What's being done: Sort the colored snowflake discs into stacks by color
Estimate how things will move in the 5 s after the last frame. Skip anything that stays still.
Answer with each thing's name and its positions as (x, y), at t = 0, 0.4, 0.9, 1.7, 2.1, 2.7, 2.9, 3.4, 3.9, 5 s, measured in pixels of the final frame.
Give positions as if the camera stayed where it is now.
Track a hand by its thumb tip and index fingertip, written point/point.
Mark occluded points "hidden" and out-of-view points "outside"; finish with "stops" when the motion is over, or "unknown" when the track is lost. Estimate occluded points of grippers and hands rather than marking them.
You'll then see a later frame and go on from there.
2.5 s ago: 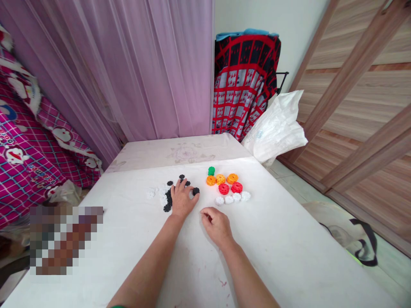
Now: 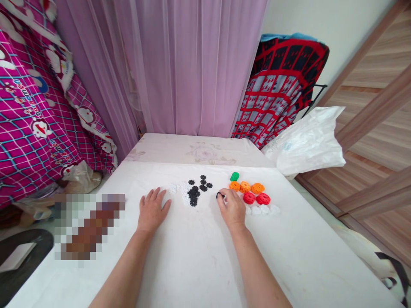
black snowflake disc: (193, 203) (193, 203) (194, 204) (228, 190) (222, 194) (220, 194) (220, 195) (220, 195) hidden hidden
black snowflake disc: (193, 198) (193, 198) (197, 206) (202, 203) (202, 203) (202, 203) (202, 203) (202, 205) (221, 192) (219, 195)
right hand: (219, 196)/(217, 193) (192, 205)/(194, 195) (196, 209)/(196, 198) (227, 192)/(235, 179) (221, 194)/(227, 181) (220, 199)/(227, 186) (221, 196)/(224, 186) (203, 206)/(200, 197) (222, 193)/(224, 181) (187, 198)/(186, 193)

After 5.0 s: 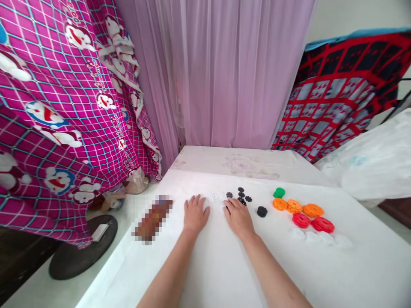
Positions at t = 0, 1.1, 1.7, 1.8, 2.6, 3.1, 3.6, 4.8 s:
left hand: (207, 208)/(205, 199) (202, 206)/(203, 199) (218, 203)/(217, 195) (220, 205)/(220, 198) (229, 229)/(225, 213) (228, 229)/(221, 212) (230, 223)/(226, 208) (214, 210)/(214, 201)
right hand: (225, 208)/(223, 202) (223, 202)/(220, 196) (227, 204)/(225, 201) (227, 207)/(225, 202) (240, 234)/(239, 221) (241, 239)/(237, 228) (240, 228)/(239, 213) (252, 221)/(254, 209)

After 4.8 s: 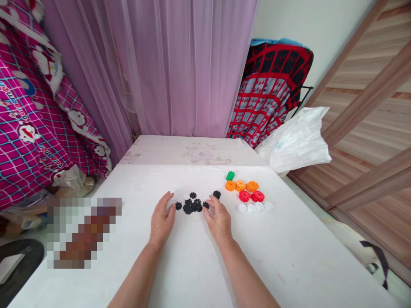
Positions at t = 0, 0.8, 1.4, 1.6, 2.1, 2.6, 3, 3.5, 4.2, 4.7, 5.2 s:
black snowflake disc: (206, 204) (217, 193) (217, 193) (217, 193) hidden hidden hidden hidden hidden hidden hidden
black snowflake disc: (198, 208) (198, 208) (199, 208) (201, 209) (219, 191) (217, 193) (217, 193) (217, 193) hidden hidden hidden
black snowflake disc: (196, 202) (196, 202) (196, 202) (196, 202) (196, 202) (196, 202) (196, 202) (198, 204) (218, 192) stops
right hand: (208, 206)/(210, 195) (219, 195)/(219, 186) (201, 212)/(199, 202) (203, 213)/(202, 202) (220, 193)/(219, 190) (219, 196)/(220, 193) (205, 203)/(199, 199) (200, 207)/(198, 198) (218, 194)/(219, 185) (200, 198)/(196, 191) (197, 202)/(195, 190)

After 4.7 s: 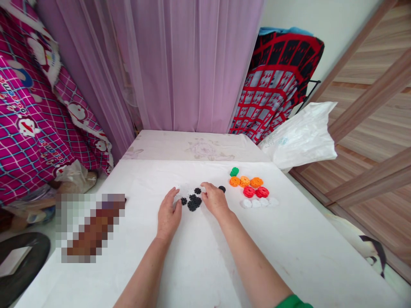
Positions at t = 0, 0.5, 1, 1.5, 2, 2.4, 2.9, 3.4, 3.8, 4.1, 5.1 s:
black snowflake disc: (198, 191) (200, 194) (224, 189) stops
left hand: (178, 200)/(179, 191) (178, 200)/(179, 190) (179, 200)/(179, 191) (178, 200)/(179, 191) (182, 205)/(182, 195) (192, 218)/(194, 204) (195, 214)/(196, 200) (192, 202)/(196, 196) (185, 200)/(186, 187) (189, 198)/(191, 188) (192, 203)/(197, 194)
right hand: (205, 193)/(200, 186) (201, 197)/(199, 186) (225, 192)/(226, 180) (223, 196)/(220, 189) (208, 216)/(202, 212) (203, 215)/(199, 209) (204, 214)/(200, 207) (198, 219)/(193, 211) (197, 218)/(190, 209) (202, 205)/(196, 199) (214, 206)/(208, 203)

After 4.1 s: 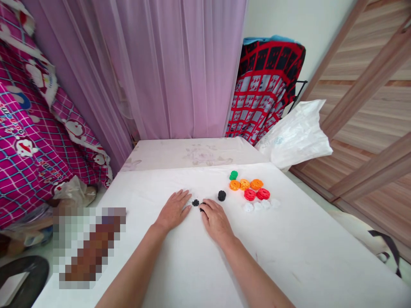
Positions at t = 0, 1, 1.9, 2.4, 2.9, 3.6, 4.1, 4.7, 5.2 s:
black snowflake disc: hidden (211, 220) (211, 220) (210, 219) (211, 221) (212, 221) (223, 193) stops
left hand: (190, 206)/(191, 195) (193, 211)/(198, 202) (179, 210)/(181, 204) (178, 210)/(181, 207) (180, 212)/(183, 208) stops
right hand: (204, 213)/(197, 207) (216, 213)/(209, 210) (221, 218)/(216, 218) (212, 224)/(209, 218) (213, 224)/(209, 218) (215, 225)/(214, 212) (224, 194)/(227, 183) (220, 204)/(217, 198) (215, 205)/(213, 197)

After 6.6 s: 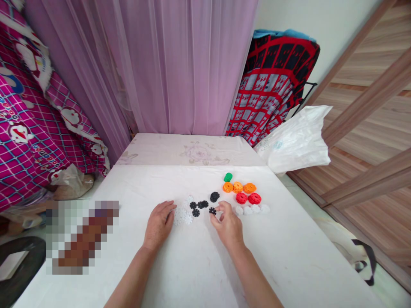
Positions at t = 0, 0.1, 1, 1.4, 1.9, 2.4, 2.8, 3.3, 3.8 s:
black snowflake disc: (213, 210) (216, 204) (214, 196) (215, 196) (215, 196) (215, 196) hidden hidden hidden
black snowflake disc: (205, 204) (205, 204) (205, 204) (205, 204) (209, 211) (208, 213) (215, 195) stops
right hand: (214, 214)/(217, 204) (216, 208)/(221, 198) (220, 200)/(220, 194) (213, 209)/(207, 204) (210, 215)/(207, 205) (210, 217)/(210, 203) (217, 197)/(220, 185) (217, 200)/(215, 193) (203, 211)/(200, 203)

